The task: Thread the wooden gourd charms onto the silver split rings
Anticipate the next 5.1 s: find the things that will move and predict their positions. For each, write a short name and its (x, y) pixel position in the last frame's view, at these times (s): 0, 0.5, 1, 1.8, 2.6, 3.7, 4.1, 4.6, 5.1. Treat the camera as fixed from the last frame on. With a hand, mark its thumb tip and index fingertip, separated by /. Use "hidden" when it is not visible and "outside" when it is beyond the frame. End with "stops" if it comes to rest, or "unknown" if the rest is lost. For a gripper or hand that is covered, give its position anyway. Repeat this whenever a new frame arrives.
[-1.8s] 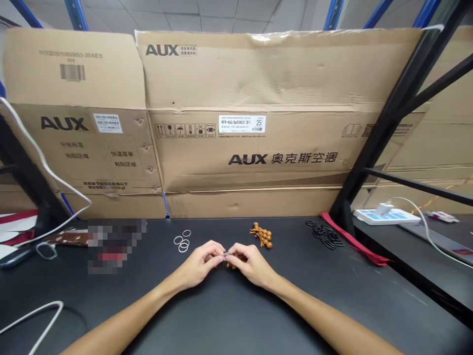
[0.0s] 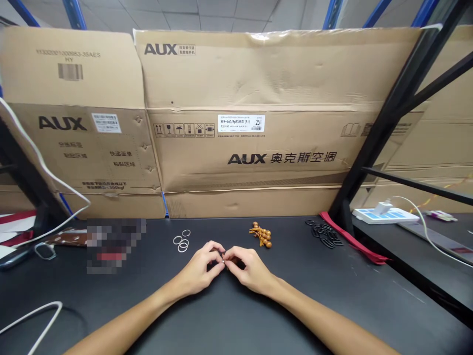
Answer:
wooden gourd charm: (233, 260) (232, 260) (232, 261) (223, 219) stops
silver split ring: (223, 259) (222, 258) (224, 258) (217, 218) stops
silver split ring: (182, 248) (182, 248) (182, 248) (182, 248) (183, 247) (220, 258) (226, 256) (228, 255) (225, 261)
silver split ring: (184, 243) (184, 243) (184, 243) (184, 243) (184, 243) (220, 251) (221, 249) (222, 253) (220, 261)
left hand: (224, 263)/(223, 271) (223, 262)/(223, 269) (220, 258)/(222, 264) (219, 262)/(220, 245) (220, 266)/(214, 248) (217, 267)/(222, 243) (218, 266)/(226, 254) (219, 265)/(230, 261) (219, 258)/(221, 265)
right hand: (227, 261)/(225, 264) (227, 262)/(224, 265) (228, 253)/(228, 255) (227, 260)/(227, 242) (228, 261)/(227, 243) (230, 266)/(220, 260) (229, 263)/(230, 261) (228, 258)/(231, 260) (229, 260)/(230, 267)

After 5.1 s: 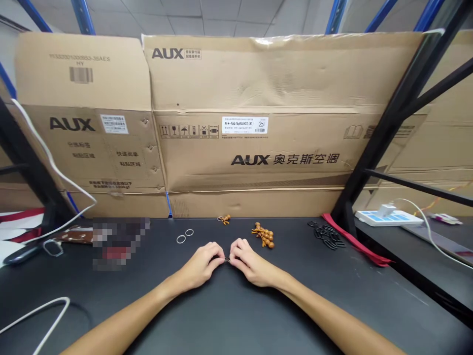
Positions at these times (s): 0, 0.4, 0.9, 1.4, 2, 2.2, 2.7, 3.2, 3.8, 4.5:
silver split ring: (229, 259) (230, 260) (233, 251) (229, 253) (219, 248) (220, 248) (221, 249) (224, 251) (225, 253) (223, 256)
silver split ring: (224, 259) (224, 258) (210, 249) (196, 242) stops
wooden gourd charm: (269, 242) (269, 242) (269, 242) (269, 242) (261, 236) (258, 234) (233, 251) (241, 259) (231, 265) (228, 268)
left hand: (223, 256)/(225, 264) (222, 255)/(224, 261) (217, 253)/(219, 247) (228, 258)/(229, 256) (219, 255)/(222, 258) (218, 255)/(221, 259) (219, 256)/(222, 260) (221, 256)/(226, 260) (222, 259)/(227, 262) (223, 254)/(223, 254)
right hand: (232, 259)/(234, 266) (235, 259)/(235, 266) (236, 253)/(235, 259) (233, 251)/(233, 258) (247, 240)/(244, 241) (262, 239)/(260, 235) (241, 243)/(236, 244) (237, 245)/(232, 243) (232, 254)/(229, 248) (230, 259)/(228, 255)

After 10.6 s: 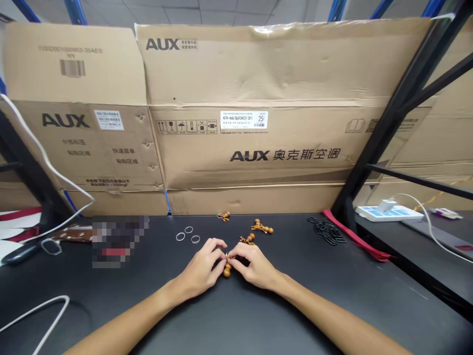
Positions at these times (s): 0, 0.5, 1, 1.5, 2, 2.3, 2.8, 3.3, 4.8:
silver split ring: (226, 255) (225, 247) (212, 224) stops
silver split ring: (195, 239) (195, 239) (195, 239) (195, 239) (196, 239) (205, 243) (220, 250) (220, 246) (225, 254)
wooden gourd charm: (227, 269) (231, 255) (214, 218) stops
wooden gourd charm: (248, 239) (248, 239) (248, 239) (248, 239) (248, 239) (254, 229) (232, 256) (235, 253) (236, 261)
left hand: (224, 260)/(228, 265) (224, 259)/(226, 258) (223, 262)/(228, 248) (222, 262)/(228, 249) (223, 259)/(218, 243) (223, 262)/(225, 248) (217, 249)/(221, 254) (217, 248)/(218, 255) (228, 256)/(233, 266)
right hand: (230, 259)/(227, 262) (235, 247)/(235, 242) (230, 259)/(228, 241) (230, 259)/(229, 240) (230, 261)/(230, 242) (244, 243)/(246, 229) (235, 257)/(225, 255) (233, 251)/(232, 257) (229, 254)/(233, 257)

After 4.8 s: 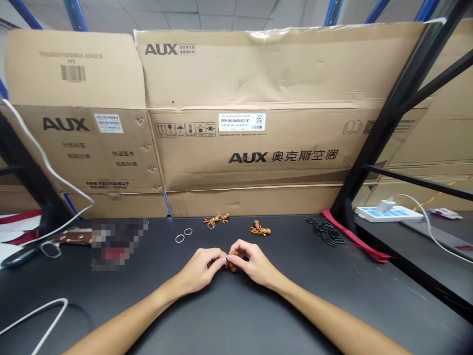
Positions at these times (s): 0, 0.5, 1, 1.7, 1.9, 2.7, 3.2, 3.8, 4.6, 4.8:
silver split ring: (224, 255) (226, 256) (226, 261) (226, 263) (225, 263) (226, 260) (226, 261) (225, 242) (225, 223) (225, 223)
wooden gourd charm: (234, 262) (234, 264) (235, 261) (234, 262) (234, 262) (234, 259) (232, 260) (231, 219) stops
left hand: (227, 258)/(232, 268) (224, 259)/(228, 269) (227, 263)/(222, 279) (228, 267)/(223, 276) (228, 267)/(224, 275) (225, 264)/(227, 270) (224, 262)/(226, 269) (220, 261)/(223, 245) unknown
right hand: (228, 256)/(232, 259) (229, 258)/(232, 259) (228, 263)/(233, 267) (230, 265)/(228, 268) (230, 266)/(227, 268) (233, 255)/(232, 258) (233, 255)/(231, 258) (229, 263)/(227, 243) unknown

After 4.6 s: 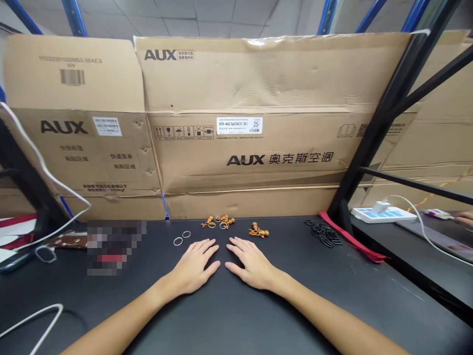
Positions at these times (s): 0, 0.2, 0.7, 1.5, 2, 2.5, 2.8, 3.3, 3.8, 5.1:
silver split ring: (177, 241) (177, 241) (213, 246) (219, 254) (218, 257) (219, 255) stops
wooden gourd charm: (262, 233) (262, 233) (246, 240) (229, 259) (230, 261) (225, 259) (231, 262) (227, 273) (229, 270) (230, 258)

